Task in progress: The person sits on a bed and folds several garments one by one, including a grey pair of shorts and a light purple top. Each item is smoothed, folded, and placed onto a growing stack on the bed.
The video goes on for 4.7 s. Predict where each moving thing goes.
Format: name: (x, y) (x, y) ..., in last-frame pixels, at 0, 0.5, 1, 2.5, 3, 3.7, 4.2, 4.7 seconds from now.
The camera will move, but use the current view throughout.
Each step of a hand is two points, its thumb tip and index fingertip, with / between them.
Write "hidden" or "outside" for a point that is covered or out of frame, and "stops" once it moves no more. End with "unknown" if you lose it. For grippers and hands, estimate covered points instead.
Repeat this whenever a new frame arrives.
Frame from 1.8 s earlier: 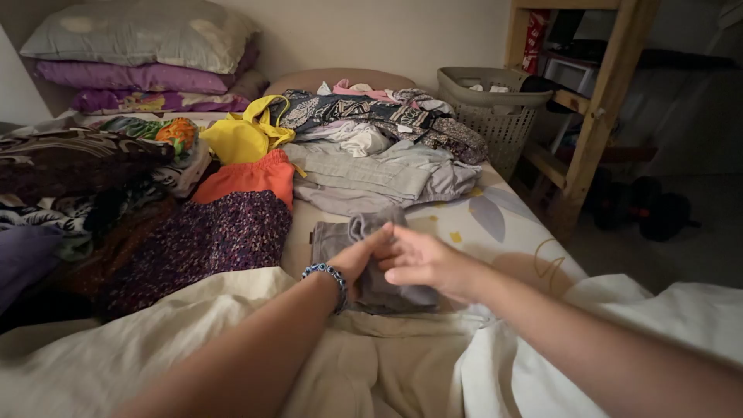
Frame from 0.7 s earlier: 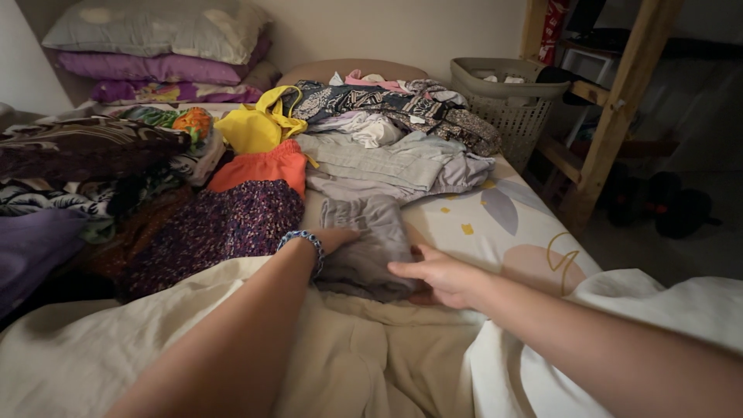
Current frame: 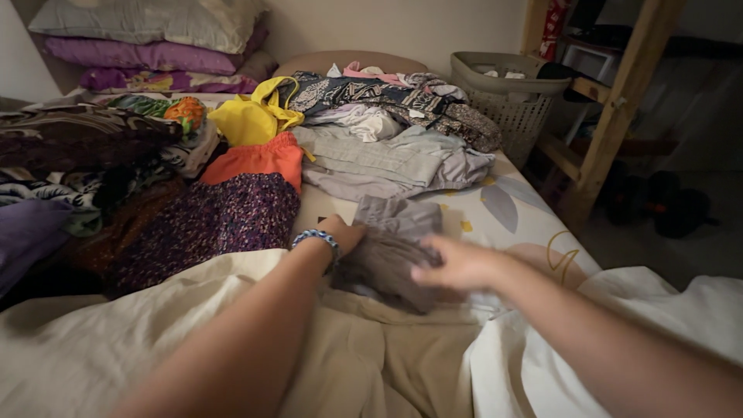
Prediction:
dark grey shorts: (389, 253) (410, 260) (329, 175) (163, 95) (168, 101) (160, 100) (138, 104) (138, 104)
left hand: (366, 228)/(341, 233) (395, 267)/(372, 268) (298, 148)/(288, 170) (131, 111)/(131, 91) (145, 115)/(138, 108) (131, 121)/(121, 112) (132, 129)/(122, 124) (264, 187)/(260, 160)
right hand: (413, 278)/(418, 245) (405, 242)/(417, 219) (362, 153)/(353, 174) (209, 119)/(222, 96) (199, 130)/(229, 118) (229, 155)/(242, 144) (231, 164)/(243, 153) (263, 157)/(273, 138)

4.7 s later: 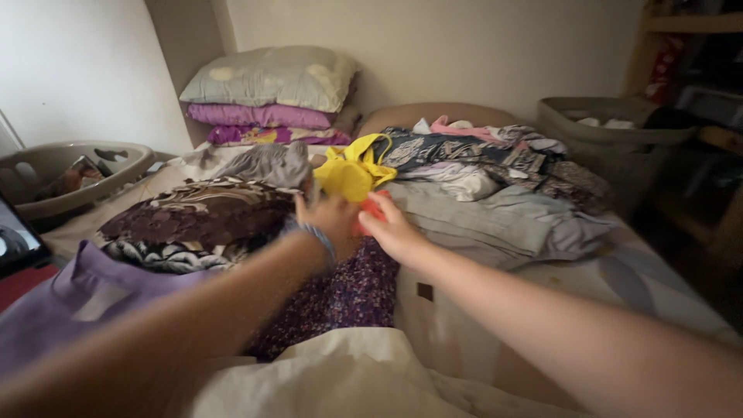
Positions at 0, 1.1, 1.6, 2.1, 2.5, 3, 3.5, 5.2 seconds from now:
light grey garment with dark tag: (482, 218) (466, 217) (473, 235) (482, 254) (480, 260) (482, 266) stops
left hand: (359, 241)/(355, 213) (516, 257)/(498, 229) (495, 282)/(484, 281) (497, 312)/(476, 308) (487, 323)/(461, 304) outside outside (509, 388)/(491, 368)
right hand: (361, 213)/(367, 192) (539, 288)/(543, 272) (532, 298)/(553, 259) (548, 313)/(569, 261) (724, 353)/(739, 306) outside outside outside

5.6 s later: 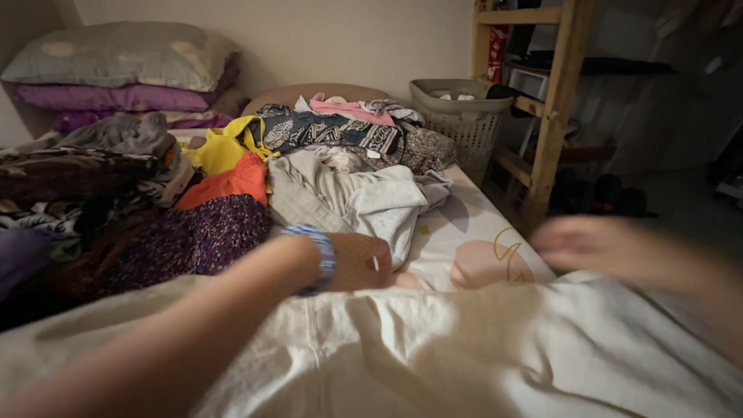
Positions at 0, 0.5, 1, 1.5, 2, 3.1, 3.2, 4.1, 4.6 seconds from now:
light grey garment with dark tag: (348, 203) (348, 203) (359, 211) (367, 199) (370, 251) (448, 242) (446, 248) (394, 292) (395, 287)
left hand: (385, 287)/(377, 277) (373, 269)/(368, 238) (365, 274)/(378, 262) (427, 249)/(459, 211) (409, 329)/(386, 284) (359, 269)/(340, 244) (353, 279)/(341, 258) (397, 255)/(404, 250) (345, 232)/(377, 235)
right hand: (544, 256)/(536, 245) (462, 266)/(463, 260) (425, 294)/(415, 253) (410, 260)/(448, 203) (453, 247)/(419, 257) (559, 177)/(516, 163) (533, 189)/(494, 172) (404, 299)/(410, 263) (422, 274)/(425, 256)

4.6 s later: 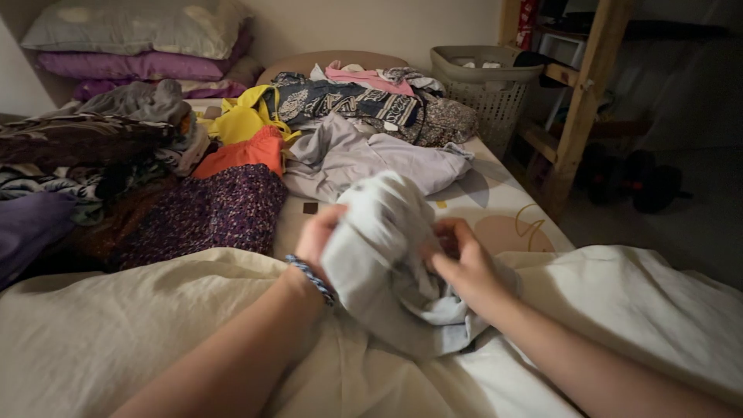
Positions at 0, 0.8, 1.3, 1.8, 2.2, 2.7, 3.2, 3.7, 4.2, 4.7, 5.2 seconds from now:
light grey garment with dark tag: (401, 265) (401, 261) (397, 276) (448, 237) (432, 274) (380, 239) (405, 226) (416, 278) (409, 271) (432, 220) (413, 256)
left hand: (350, 208)/(383, 211) (332, 198)/(374, 203) (350, 198)/(396, 212) (344, 193)/(358, 197) (400, 267)/(398, 285) (298, 192)/(342, 177) (305, 198)/(346, 177) (356, 236)/(373, 244) (340, 208)/(359, 215) (384, 224)/(378, 244) (409, 256)/(419, 264)
right hand: (428, 252)/(432, 234) (472, 223)/(478, 191) (426, 250)/(430, 230) (512, 132)/(479, 130) (440, 274)/(456, 214) (417, 291)/(410, 233) (508, 186)/(486, 186) (459, 223)/(460, 202) (431, 316)/(399, 251) (479, 199)/(480, 181) (420, 248)/(420, 230)

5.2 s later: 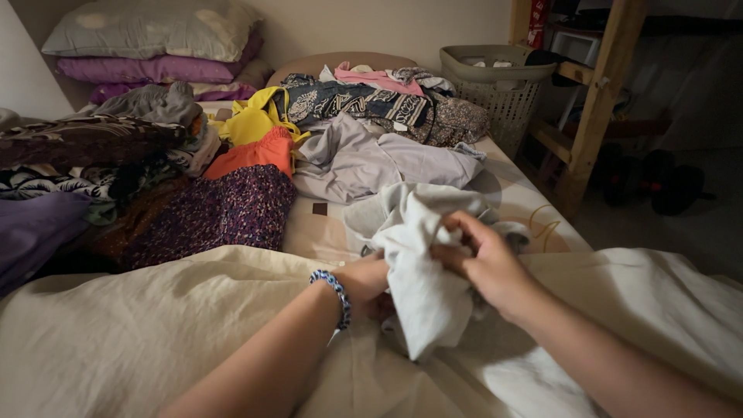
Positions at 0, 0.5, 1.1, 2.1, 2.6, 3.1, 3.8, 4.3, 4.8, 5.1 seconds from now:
light grey garment with dark tag: (427, 258) (425, 216) (415, 260) (441, 219) (465, 242) (449, 245) (432, 254) (435, 254) stops
left hand: (424, 257)/(434, 266) (317, 177)/(338, 184) (384, 249)/(390, 202) (337, 200)/(328, 176) (405, 246)/(389, 226) (397, 225)/(384, 208) (430, 282)/(428, 249) (431, 298)/(436, 246) (433, 297)/(436, 255) (397, 226)/(395, 216)
right hand: (436, 249)/(435, 231) (542, 168)/(532, 172) (450, 246)/(447, 224) (533, 158)/(525, 167) (522, 183)/(500, 184) (494, 209)/(476, 210) (439, 245)/(445, 229) (429, 244)/(450, 223) (438, 243)/(437, 220) (461, 240)/(452, 217)

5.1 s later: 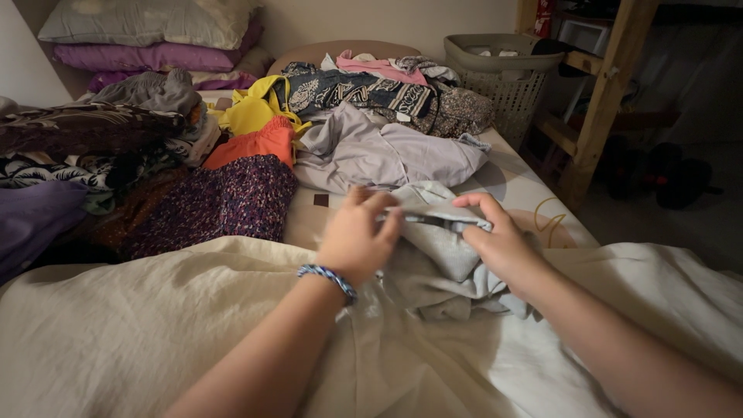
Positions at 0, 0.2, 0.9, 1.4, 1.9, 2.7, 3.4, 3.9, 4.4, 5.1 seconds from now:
left hand: (401, 219)/(399, 209) (403, 227)/(409, 222) (450, 252)/(442, 224) (452, 254)/(444, 239) (454, 255)/(447, 248) (452, 256)/(447, 247) (444, 249)/(439, 236) (446, 254)/(442, 247) (443, 235)/(443, 240) (412, 224)/(415, 211)
right hand: (466, 234)/(456, 211) (452, 237)/(450, 213) (452, 225)/(442, 214) (449, 234)/(429, 207) (454, 231)/(430, 203) (446, 242)/(429, 208) (446, 240)/(430, 205) (448, 239)/(428, 207) (450, 233)/(428, 204) (440, 246)/(438, 199)

